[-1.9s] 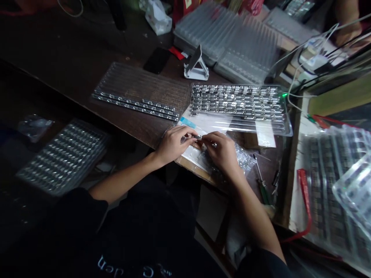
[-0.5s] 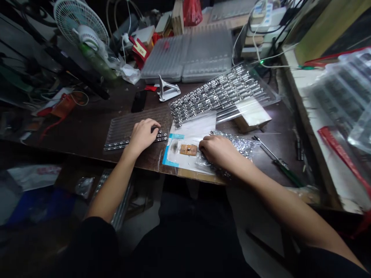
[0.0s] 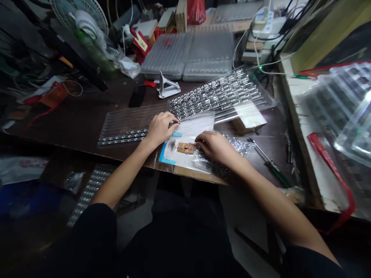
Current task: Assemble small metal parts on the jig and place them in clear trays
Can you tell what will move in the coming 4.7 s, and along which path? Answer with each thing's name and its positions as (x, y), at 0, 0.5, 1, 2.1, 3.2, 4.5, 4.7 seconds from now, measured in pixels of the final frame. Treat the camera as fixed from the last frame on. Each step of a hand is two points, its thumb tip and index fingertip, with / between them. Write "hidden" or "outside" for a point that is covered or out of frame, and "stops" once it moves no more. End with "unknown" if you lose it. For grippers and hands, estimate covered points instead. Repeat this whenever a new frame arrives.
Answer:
small shiny metal part: (177, 122) (185, 146) (185, 147) (180, 148) (191, 145) (160, 127) (163, 127)
left hand: (177, 124)/(178, 123) (184, 146)/(184, 145) (184, 148)/(184, 147) (178, 148)/(179, 146) (191, 148)/(189, 147) (158, 125)/(158, 126) (161, 125)/(161, 126)
right hand: (198, 142)/(195, 142) (193, 141)/(191, 142) (191, 145)/(187, 146) (185, 149)/(184, 150) (199, 138)/(197, 139) (198, 144)/(195, 145) (202, 147)/(202, 147)

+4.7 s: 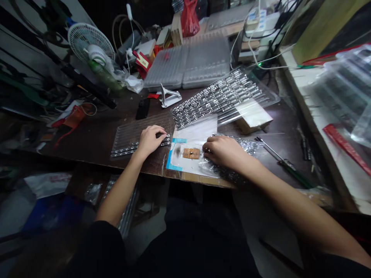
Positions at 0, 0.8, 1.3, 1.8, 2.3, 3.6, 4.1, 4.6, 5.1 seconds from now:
small shiny metal part: hidden hidden (191, 138) (190, 153) (185, 154) (196, 151) (183, 151) (161, 132) (164, 134)
left hand: (165, 134)/(166, 135) (225, 109)/(225, 107) (189, 138)/(192, 137) (188, 154)/(189, 153) (182, 154)/(182, 152) (194, 153)/(194, 152) (182, 153)/(181, 149) (159, 134)/(161, 132) (162, 135)/(165, 133)
right hand: (207, 151)/(207, 152) (204, 149)/(201, 150) (206, 142)/(200, 144) (201, 148)/(196, 149) (192, 154)/(190, 155) (206, 153)/(201, 153) (194, 151)/(188, 152) (191, 158)/(186, 159) (190, 159)/(183, 158)

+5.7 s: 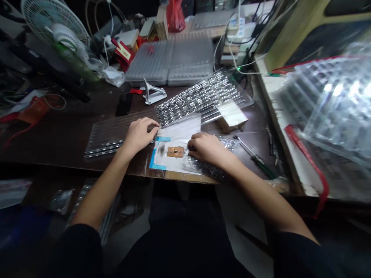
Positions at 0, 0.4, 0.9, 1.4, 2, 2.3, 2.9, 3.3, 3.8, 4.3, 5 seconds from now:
small shiny metal part: hidden hidden (186, 126) (175, 151) (169, 150) (173, 148) (180, 150) (172, 148) (154, 147) (148, 129) (148, 134)
left hand: (156, 128)/(159, 127) (211, 105)/(212, 102) (183, 126)/(186, 124) (172, 151)/(173, 151) (167, 153)/(168, 150) (172, 149)/(171, 148) (179, 151)/(179, 150) (171, 149)/(172, 148) (152, 150)/(151, 144) (145, 131)/(148, 129) (144, 132)/(147, 133)
right hand: (191, 151)/(191, 149) (194, 146)/(192, 147) (189, 144)/(188, 147) (189, 140)/(184, 142) (177, 153)/(174, 154) (187, 147)/(186, 144) (189, 142)/(183, 141) (186, 142)/(181, 141) (172, 155)/(168, 153) (174, 154)/(170, 153) (192, 146)/(193, 145)

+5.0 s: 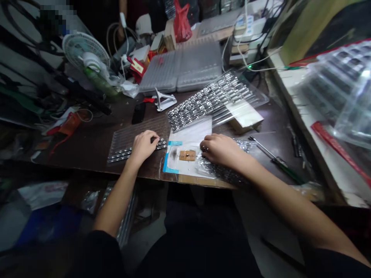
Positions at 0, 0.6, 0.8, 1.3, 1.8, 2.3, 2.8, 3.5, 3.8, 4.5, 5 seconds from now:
small shiny metal part: hidden hidden hidden (184, 152) (186, 156) (180, 155) (192, 153) (187, 151) (175, 152) (158, 136) hidden
left hand: (156, 139)/(158, 139) (230, 103)/(233, 99) (236, 101)/(236, 99) (181, 152)/(182, 150) (184, 157)/(185, 156) (178, 158)/(179, 154) (190, 154)/(191, 152) (184, 153)/(186, 152) (173, 155)/(172, 150) (157, 137)/(159, 135) (159, 134)/(162, 133)
right hand: (203, 150)/(203, 149) (200, 147)/(199, 149) (202, 146)/(196, 147) (199, 147)/(192, 147) (193, 152)/(191, 153) (185, 159)/(184, 158) (200, 152)/(200, 154) (200, 151)/(195, 152) (187, 157)/(182, 158) (194, 151)/(188, 151) (203, 152)/(201, 155)

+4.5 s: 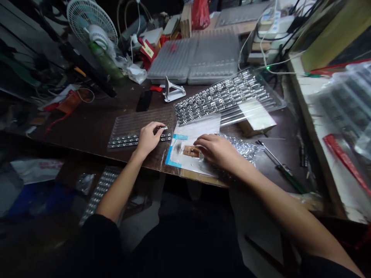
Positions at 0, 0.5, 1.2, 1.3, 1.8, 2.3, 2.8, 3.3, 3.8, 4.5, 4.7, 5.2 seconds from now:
small shiny metal part: hidden hidden (182, 122) (187, 127) (191, 151) (191, 151) (184, 147) (198, 151) (192, 147) (167, 127) (164, 128) (168, 130)
left hand: (164, 128)/(167, 127) (167, 125)/(169, 125) (181, 123)/(182, 122) (184, 129)/(185, 127) (188, 151)/(190, 150) (188, 151)/(188, 150) (186, 147)/(186, 145) (197, 152)/(196, 150) (191, 148)/(191, 148) (166, 129)/(169, 127) (162, 129)/(164, 128) (165, 129)/(166, 131)
right hand: (202, 148)/(195, 146) (210, 150)/(208, 153) (205, 145)/(201, 146) (205, 146)/(200, 146) (202, 149)/(196, 149) (198, 150)/(194, 151) (200, 151)/(199, 147) (207, 150)/(204, 150) (204, 148)/(200, 148) (192, 154)/(187, 153) (191, 155)/(186, 154) (205, 149)/(200, 148)

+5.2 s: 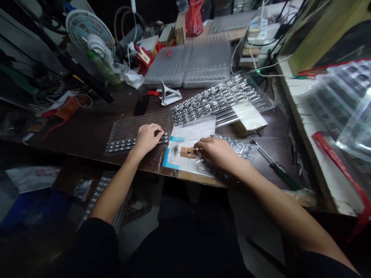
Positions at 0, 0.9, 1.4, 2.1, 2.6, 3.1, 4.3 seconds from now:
small shiny metal part: hidden hidden hidden (210, 116) (207, 125) (186, 152) (180, 152)
left hand: (161, 132)/(162, 134) (250, 101)/(250, 99) (237, 99)/(236, 100) (208, 116)/(209, 116) (205, 128)/(206, 121) (184, 152)/(183, 149) (177, 153)/(180, 150)
right hand: (201, 150)/(195, 149) (203, 152)/(200, 152) (202, 153)/(198, 153) (199, 152)/(196, 152) (200, 150)/(197, 151) (196, 146)/(193, 146) (187, 156)/(185, 156)

